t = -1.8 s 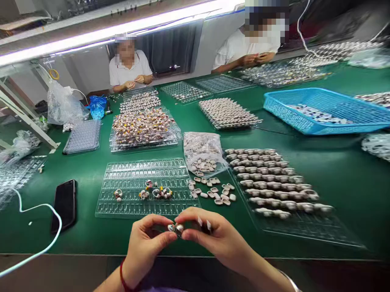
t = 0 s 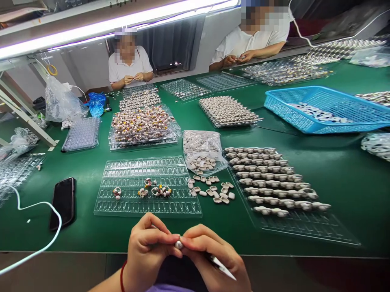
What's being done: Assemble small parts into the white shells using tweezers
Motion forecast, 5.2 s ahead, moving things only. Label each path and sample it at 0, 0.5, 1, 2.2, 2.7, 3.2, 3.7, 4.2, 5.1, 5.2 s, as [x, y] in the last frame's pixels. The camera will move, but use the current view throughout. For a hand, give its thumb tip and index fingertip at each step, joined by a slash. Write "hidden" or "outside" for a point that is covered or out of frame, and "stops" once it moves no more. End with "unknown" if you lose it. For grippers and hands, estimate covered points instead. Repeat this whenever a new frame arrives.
white-tipped tweezers: [218, 264] [214, 238] [204, 241] [198, 225] [199, 225] [194, 227] [188, 227] [185, 229] [183, 227] [187, 223]
white clip earbud shell: [179, 243] [179, 231] [175, 228] [181, 242] [179, 237] [173, 233] [170, 235] [170, 234] [170, 234] [173, 239]
left hand: [182, 245]/[183, 246] [180, 234]/[182, 234] [178, 233]/[174, 231] [172, 242]/[187, 238] [173, 240]/[183, 236] [172, 238]/[173, 235] [170, 237]/[171, 237] [169, 237]/[170, 237] [169, 237]/[171, 237] [173, 243]/[175, 236]
right hand: [185, 247]/[182, 253] [187, 228]/[182, 226] [179, 233]/[176, 232] [182, 247]/[183, 240] [178, 243]/[181, 238] [173, 234]/[177, 239] [170, 234]/[175, 239] [174, 233]/[179, 242] [176, 240]/[179, 239] [177, 242]/[177, 233]

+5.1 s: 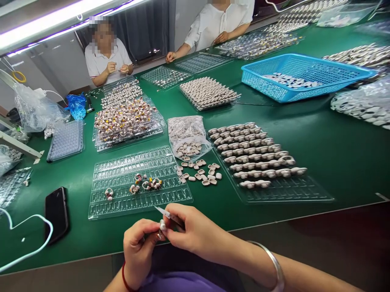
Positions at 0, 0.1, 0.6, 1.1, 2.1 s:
white-tipped tweezers: [173, 219] [176, 215] [184, 220] [170, 222] [182, 225]
left hand: [161, 232]/[163, 232] [166, 237]/[167, 230] [168, 232]/[170, 230] [159, 222]/[164, 218] [160, 221]/[164, 219]
right hand: [168, 233]/[170, 232] [168, 235]/[168, 227] [174, 228]/[174, 236] [179, 224]/[166, 222] [180, 231]/[167, 220]

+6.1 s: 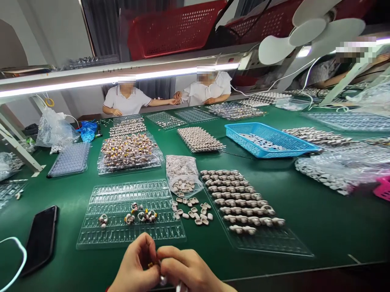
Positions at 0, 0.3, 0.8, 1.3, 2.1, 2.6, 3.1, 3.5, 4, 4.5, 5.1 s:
white-tipped tweezers: [181, 286] outside [201, 289] outside [197, 286] [176, 255] [174, 266] stops
white clip earbud shell: [162, 277] [164, 281] [173, 273] [172, 276] [169, 277] [157, 263] stops
left hand: [165, 271]/[152, 259] [169, 274]/[158, 258] [166, 262]/[163, 264] [172, 270]/[162, 266] [171, 278]/[166, 260] [162, 268]/[156, 265] [162, 271]/[155, 267] stops
right hand: [164, 269]/[163, 283] [170, 268]/[168, 286] [178, 268]/[172, 278] [177, 269]/[169, 279] [172, 275]/[169, 279] [179, 263]/[165, 247] [185, 275]/[168, 260] stops

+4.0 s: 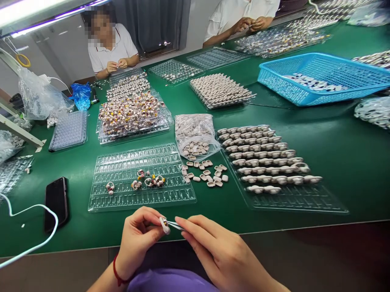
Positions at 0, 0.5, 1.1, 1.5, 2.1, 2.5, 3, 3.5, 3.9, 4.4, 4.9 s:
white-tipped tweezers: [179, 225] [178, 225] [178, 226] [175, 227] [198, 178] [210, 207] [213, 240] [202, 235] [203, 234] [201, 235] [204, 238]
white clip earbud shell: [165, 225] [165, 225] [165, 225] [164, 227] [162, 227] [164, 227] [166, 229] [171, 235] [172, 226] [175, 228] [174, 231]
small white cover cap: hidden hidden hidden hidden hidden [189, 198] [181, 220] [175, 232] [174, 227] [178, 228] [177, 232]
left hand: [167, 229]/[162, 229] [167, 229]/[162, 228] [168, 231]/[161, 230] [168, 233]/[157, 228] [165, 231]/[157, 228] [168, 231]/[159, 227] [170, 234]/[160, 230] [174, 238]/[166, 232] [173, 234]/[168, 223] [174, 236]/[168, 226] [174, 237]/[168, 231]
right hand: [190, 233]/[173, 222] [191, 233]/[174, 222] [190, 232]/[174, 222] [195, 235]/[176, 226] [199, 179]/[197, 182] [192, 201]/[191, 203] [188, 227]/[181, 225] [176, 233]/[173, 233] [176, 227]/[174, 228] [176, 230]/[172, 229] [174, 236]/[173, 237]

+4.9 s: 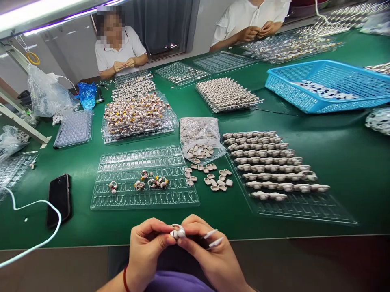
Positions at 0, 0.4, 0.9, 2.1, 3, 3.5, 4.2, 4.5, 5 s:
white-tipped tweezers: [208, 240] [210, 243] [204, 237] [206, 261] [211, 260] [303, 202] [164, 181] [190, 199] [191, 208]
white clip earbud shell: [178, 232] [179, 236] [177, 235] [186, 250] [186, 247] [293, 190] [293, 198] stops
white clip earbud shell: [163, 182] [163, 182] [163, 182] [163, 182] [163, 182] [163, 182] [159, 182] [164, 200] [168, 215]
left hand: [178, 238]/[172, 232] [178, 242]/[171, 238] [176, 242]/[173, 238] [187, 275]/[183, 228] [180, 236]/[179, 249] [158, 215]/[157, 211] [151, 213]/[154, 207] [158, 215]/[159, 207] [168, 218]/[171, 212]
right hand: [177, 236]/[176, 238] [177, 241]/[179, 250] [173, 241]/[181, 248] [184, 244]/[169, 236] [188, 251]/[172, 238] [300, 197]/[289, 191] [164, 184]/[160, 182] [170, 200]/[164, 195] [172, 211]/[173, 212]

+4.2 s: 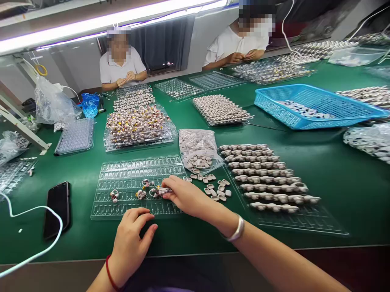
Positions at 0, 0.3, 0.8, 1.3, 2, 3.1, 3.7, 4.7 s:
white-tipped tweezers: [166, 191] [194, 209] [195, 218] [205, 234] [209, 236] [215, 263] [227, 262] [202, 243]
white clip earbud shell: [163, 191] [169, 209] [175, 224] [176, 228] [180, 233] [180, 241] [184, 246] [178, 227]
left hand: [154, 223]/[157, 218] [161, 226]/[162, 217] [172, 229]/[175, 223] [182, 243]/[170, 212] [175, 234]/[176, 227] [176, 243]/[183, 237] [186, 251]/[184, 242] [180, 235]/[175, 231]
right hand: [166, 193]/[162, 191] [173, 209]/[168, 205] [177, 221]/[177, 222] [183, 228]/[174, 223] [183, 232]/[178, 229] [187, 244]/[181, 244] [191, 244]/[185, 247] [183, 231]/[176, 231]

